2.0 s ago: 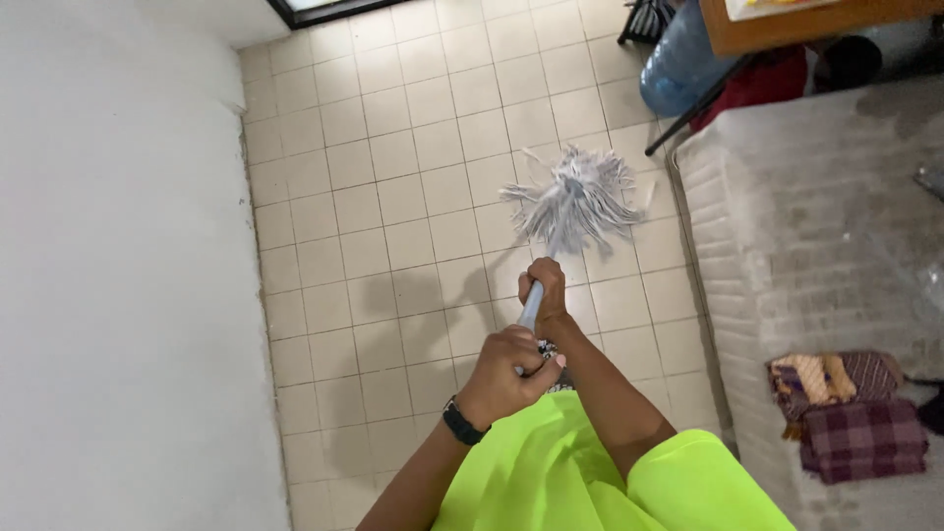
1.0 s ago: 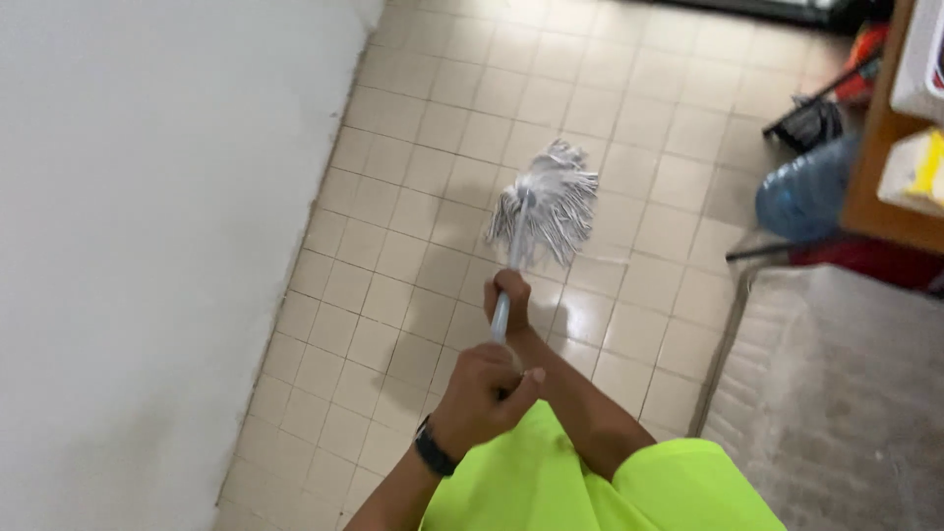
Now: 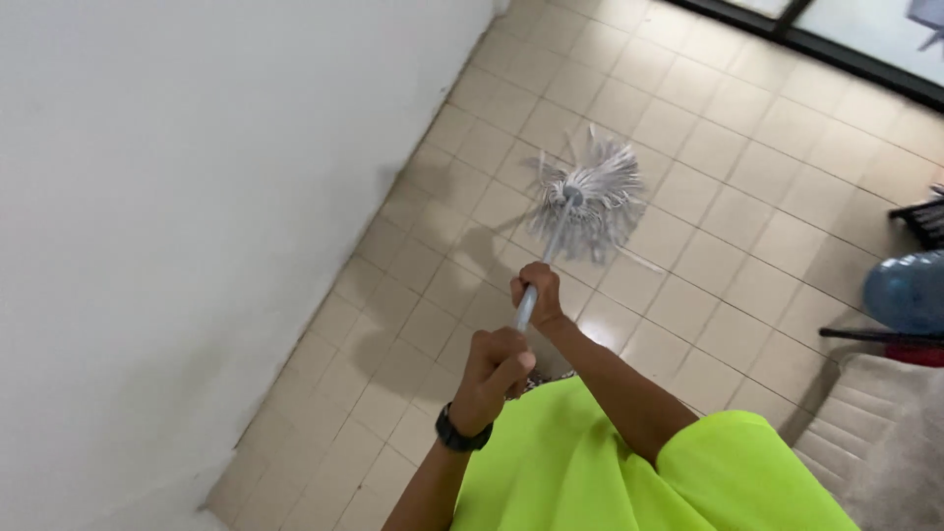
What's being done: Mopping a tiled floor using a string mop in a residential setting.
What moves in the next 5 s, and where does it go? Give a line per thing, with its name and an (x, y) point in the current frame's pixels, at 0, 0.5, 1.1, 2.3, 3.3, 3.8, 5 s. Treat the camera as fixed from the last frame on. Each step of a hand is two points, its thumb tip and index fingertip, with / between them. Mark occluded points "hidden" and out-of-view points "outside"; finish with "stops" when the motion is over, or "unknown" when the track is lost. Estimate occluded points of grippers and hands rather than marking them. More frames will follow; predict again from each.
grey string mop: (571, 209) (438, 190) (378, 79) (401, 36) (447, 219) (633, 210) (766, 495)
left hand: (534, 349)/(512, 398) (478, 310)/(446, 336) (447, 71)/(436, 125) (489, 39)/(477, 87) (527, 330)/(510, 375) (675, 348)/(681, 400) outside
right hand: (517, 274)/(526, 290) (460, 266)/(471, 277) (410, 173)/(430, 172) (443, 137)/(462, 142) (477, 298)/(490, 302) (592, 301)/(611, 303) (705, 517)/(737, 527)

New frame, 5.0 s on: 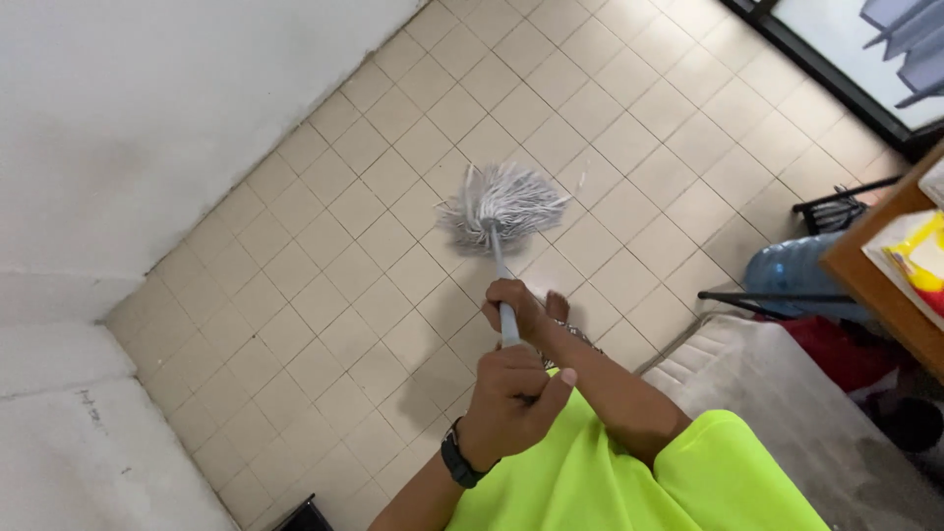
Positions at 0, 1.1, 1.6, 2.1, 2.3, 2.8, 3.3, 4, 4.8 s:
grey string mop: (494, 229) (779, 278) (868, 301) (880, 304) (852, 334) (742, 410) (716, 517) (666, 505) (523, 341)
left hand: (571, 361)/(528, 413) outside/(871, 475) outside (912, 512)/(836, 502) outside/(766, 522) outside/(660, 518) outside outside (375, 466)/(346, 445)
right hand: (480, 304)/(501, 314) (686, 326)/(696, 347) (723, 346)/(751, 372) (738, 339)/(739, 359) (709, 360)/(718, 390) (635, 379)/(632, 409) (610, 462)/(588, 482) (561, 464)/(546, 478) (462, 335)/(450, 353)

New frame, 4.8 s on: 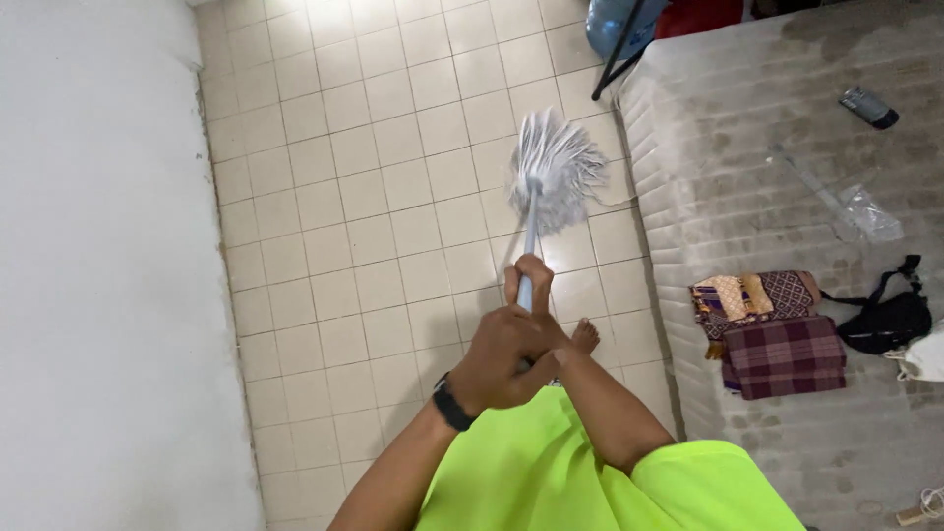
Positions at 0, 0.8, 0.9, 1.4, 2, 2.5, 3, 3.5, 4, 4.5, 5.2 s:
grey string mop: (537, 196) (390, 206) (370, 217) (380, 132) (312, 219) (224, 234) (169, 261) (88, 280) (26, 183) outside (70, 211)
left hand: (564, 355)/(531, 376) (394, 318)/(385, 355) (376, 302)/(374, 347) (498, 215)/(494, 252) (438, 168)/(438, 213) (245, 285)/(274, 322) (229, 284)/(239, 319) (89, 276)/(131, 306) (49, 183)/(57, 216) outside (97, 259)/(116, 285)
right hand: (505, 271)/(515, 291) (407, 261)/(421, 287) (391, 283)/(393, 275) (436, 214)/(435, 219) (389, 244)/(413, 237) (304, 288)/(321, 279) (276, 283)/(287, 275) (208, 307)/(214, 298) (164, 220)/(163, 211) (124, 260)/(124, 246) (192, 270)/(199, 263)

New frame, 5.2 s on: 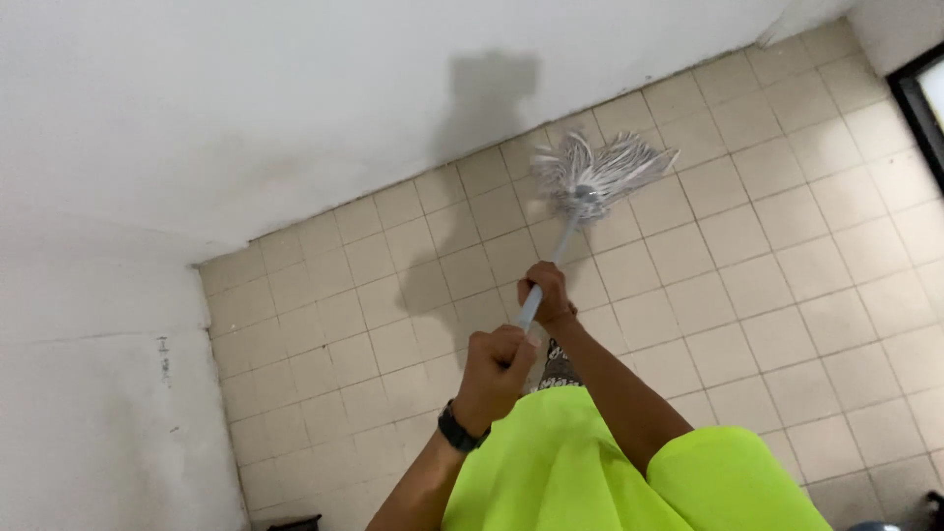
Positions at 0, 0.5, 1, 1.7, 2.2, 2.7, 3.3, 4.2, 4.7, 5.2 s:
grey string mop: (581, 199) (555, 322) (639, 438) outside outside outside outside outside outside outside
left hand: (534, 337)/(508, 382) (583, 530)/outside outside outside outside outside outside outside outside outside
right hand: (527, 275)/(536, 291) (540, 369)/(552, 387) (594, 465)/(612, 480) outside outside outside outside outside outside outside

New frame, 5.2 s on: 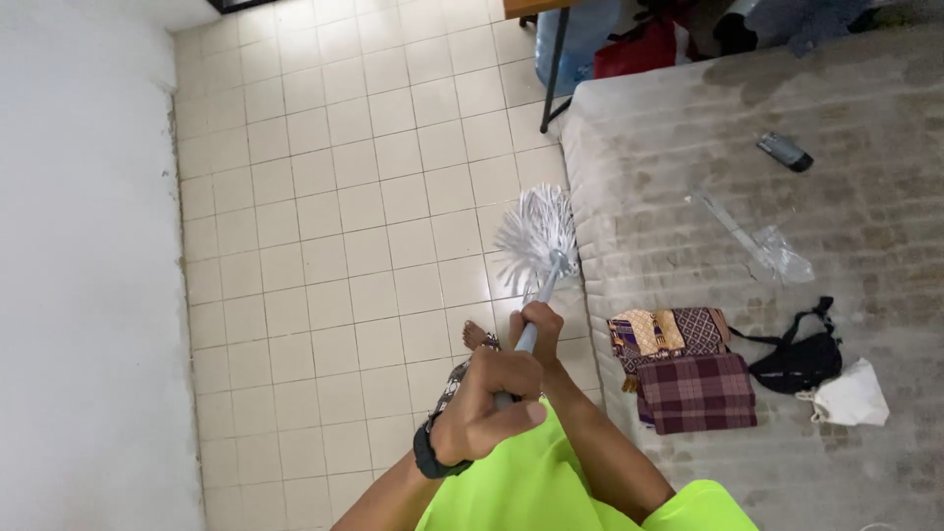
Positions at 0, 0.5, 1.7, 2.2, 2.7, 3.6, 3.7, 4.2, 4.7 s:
grey string mop: (549, 258) (541, 211) (310, 221) (249, 256) (252, 227) (44, 306) (15, 336) outside outside
left hand: (547, 407)/(499, 411) (547, 362)/(511, 384) (160, 312)/(155, 334) (52, 375)/(112, 402) (276, 365)/(257, 401) outside outside outside outside
right hand: (518, 308)/(532, 332) (520, 271)/(517, 282) (330, 270)/(335, 288) (283, 321)/(305, 325) (307, 300)/(312, 304) (149, 349)/(174, 353) (138, 358)/(160, 362) (93, 331)/(99, 333) (49, 284)/(53, 273)

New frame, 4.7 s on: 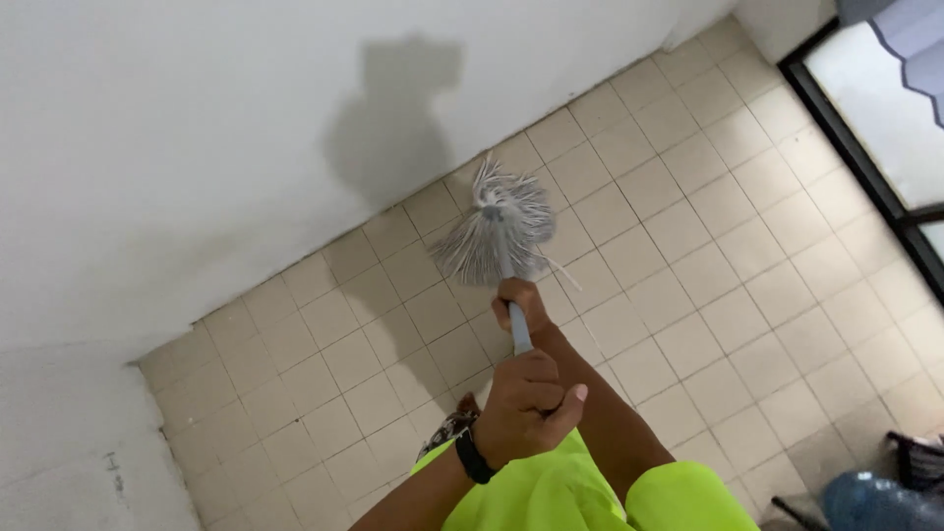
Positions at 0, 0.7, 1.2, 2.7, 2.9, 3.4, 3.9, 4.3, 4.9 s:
grey string mop: (496, 229) (487, 147) (560, 216) outside outside outside outside outside outside
left hand: (583, 382)/(540, 418) (577, 285)/(546, 319) (502, 376)/(470, 407) outside outside outside outside outside outside
right hand: (497, 297)/(515, 307) (482, 251)/(497, 259) (507, 298)/(517, 313) outside outside outside outside outside outside

